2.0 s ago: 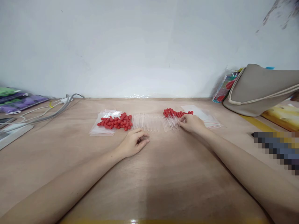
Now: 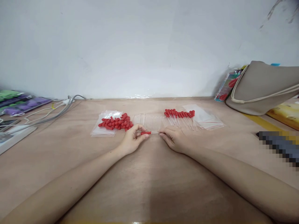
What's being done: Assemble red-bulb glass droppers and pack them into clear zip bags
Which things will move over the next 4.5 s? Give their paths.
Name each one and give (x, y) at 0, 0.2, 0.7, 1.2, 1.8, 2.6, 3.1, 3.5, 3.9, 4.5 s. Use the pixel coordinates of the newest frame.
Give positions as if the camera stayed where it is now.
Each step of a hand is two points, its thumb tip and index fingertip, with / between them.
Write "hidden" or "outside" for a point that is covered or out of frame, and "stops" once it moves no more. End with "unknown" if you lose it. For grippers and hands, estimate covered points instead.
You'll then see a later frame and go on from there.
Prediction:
red rubber bulb: (145, 133) (146, 133) (146, 132) (149, 136) (149, 137) (149, 138) (149, 140) hidden hidden hidden
clear glass dropper tube: (158, 133) (158, 133) (158, 131) (157, 135) (157, 136) (157, 138) (157, 140) (180, 116) hidden hidden
left hand: (149, 135)/(145, 132) (149, 135)/(147, 131) (149, 135)/(150, 131) (150, 138)/(154, 136) (150, 139)/(153, 137) (152, 141)/(154, 139) (153, 142)/(156, 139) (145, 138)/(147, 128) (146, 138)/(149, 132) (146, 138)/(148, 134)
right hand: (162, 134)/(158, 134) (162, 135)/(158, 134) (162, 134)/(158, 133) (163, 136)/(157, 135) (162, 137)/(160, 138) (163, 138)/(159, 138) (158, 141)/(155, 141) (177, 116)/(175, 118) (186, 118)/(187, 119) (182, 120)/(182, 120)

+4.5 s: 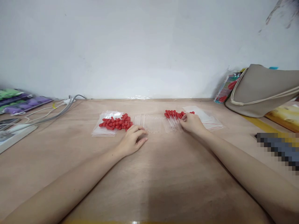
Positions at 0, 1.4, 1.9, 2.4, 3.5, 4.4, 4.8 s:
red rubber bulb: hidden hidden hidden (124, 115) (146, 134) (149, 139) (149, 141)
clear glass dropper tube: hidden (179, 121) (159, 127) (158, 132) (158, 133) (157, 138) (157, 142)
left hand: (146, 138)/(149, 134) (144, 132)/(142, 133) (126, 114)/(125, 113) (127, 115)/(125, 115) (150, 137)/(145, 134) (151, 141)/(155, 140) (152, 143)/(155, 142)
right hand: (182, 121)/(182, 121) (181, 122)/(186, 128) (165, 132)/(160, 130) (163, 135)/(162, 135) (162, 135)/(158, 132) (163, 138)/(157, 139) (159, 142)/(157, 143)

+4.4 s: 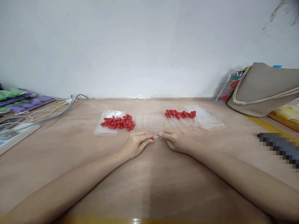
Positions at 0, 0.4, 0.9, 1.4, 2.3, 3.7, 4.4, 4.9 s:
red rubber bulb: (150, 138) (150, 140) (150, 135) (189, 110) hidden hidden hidden hidden
clear glass dropper tube: (158, 137) (158, 141) (159, 135) (195, 115) hidden hidden hidden hidden
red rubber bulb: hidden hidden hidden hidden hidden (123, 122) (138, 120) (153, 140)
clear glass dropper tube: hidden hidden hidden hidden hidden (168, 124) (165, 128) (162, 134)
left hand: (153, 140)/(156, 139) (154, 142)/(156, 141) (151, 140)/(153, 129) (150, 141)/(153, 135) (150, 141)/(153, 138) (130, 123)/(126, 124) (136, 125)/(136, 125) (153, 141)/(155, 139)
right hand: (164, 137)/(159, 138) (161, 141)/(158, 142) (161, 135)/(159, 137) (192, 115)/(193, 119) (180, 119)/(183, 121) (171, 126)/(172, 128) (171, 130)/(167, 129) (166, 135)/(163, 134)

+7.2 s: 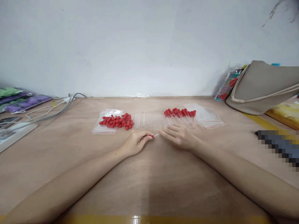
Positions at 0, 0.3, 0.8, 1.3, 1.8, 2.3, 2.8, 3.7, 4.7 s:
red rubber bulb: (152, 137) (152, 136) (150, 138) (150, 138) (186, 110) hidden hidden hidden hidden
red rubber bulb: hidden hidden hidden hidden hidden hidden hidden (125, 111) (149, 131)
clear glass dropper tube: hidden hidden hidden hidden hidden (174, 117) (172, 119) (163, 129) (159, 130)
left hand: (151, 137)/(154, 137) (152, 138)/(155, 136) (153, 141)/(155, 138) (154, 141)/(157, 137) (148, 136)/(150, 129) (148, 136)/(151, 131) (148, 135)/(149, 131) (129, 111)/(126, 111) (147, 135)/(147, 134)
right hand: (167, 136)/(158, 135) (166, 136)/(161, 136) (160, 138)/(161, 141) (156, 139)/(155, 140) (187, 112)/(188, 112) (178, 117)/(178, 118) (174, 119)/(177, 122) (168, 131)/(163, 130) (164, 132)/(160, 132)

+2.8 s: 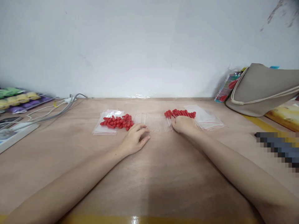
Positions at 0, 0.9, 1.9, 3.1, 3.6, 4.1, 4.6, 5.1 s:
red rubber bulb: hidden (126, 112) (150, 132) (151, 138) (150, 134) (148, 137) (193, 114) hidden
clear glass dropper tube: (172, 120) (163, 130) (159, 131) (158, 138) (159, 135) (158, 137) hidden hidden
left hand: (148, 136)/(150, 132) (130, 112)/(126, 111) (148, 136)/(147, 135) (152, 141)/(156, 137) (152, 140)/(153, 131) (153, 139)/(156, 136) (148, 138)/(151, 133) (149, 138)/(152, 135)
right hand: (175, 120)/(177, 123) (168, 132)/(164, 131) (164, 133)/(161, 133) (161, 139)/(155, 138) (160, 137)/(159, 136) (157, 138)/(155, 139) (189, 115)/(190, 116) (172, 119)/(173, 118)

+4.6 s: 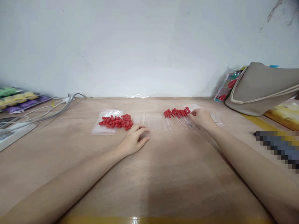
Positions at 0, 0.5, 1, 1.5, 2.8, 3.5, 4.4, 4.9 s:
red rubber bulb: hidden hidden hidden hidden (124, 108) (148, 136) (148, 139) (148, 140)
clear glass dropper tube: hidden hidden (172, 118) (170, 119) (164, 128) (158, 135) (157, 139) (157, 139)
left hand: (148, 138)/(150, 132) (149, 137)/(151, 134) (148, 138)/(150, 136) (148, 138)/(150, 136) (126, 111)/(129, 108) (151, 139)/(150, 135) (152, 141)/(152, 140) (152, 141)/(153, 140)
right hand: (189, 114)/(189, 116) (171, 118)/(173, 118) (175, 118)/(174, 117) (171, 120)/(173, 123) (170, 130)/(166, 131) (163, 136)/(162, 136) (161, 138)/(162, 141) (156, 139)/(158, 143)

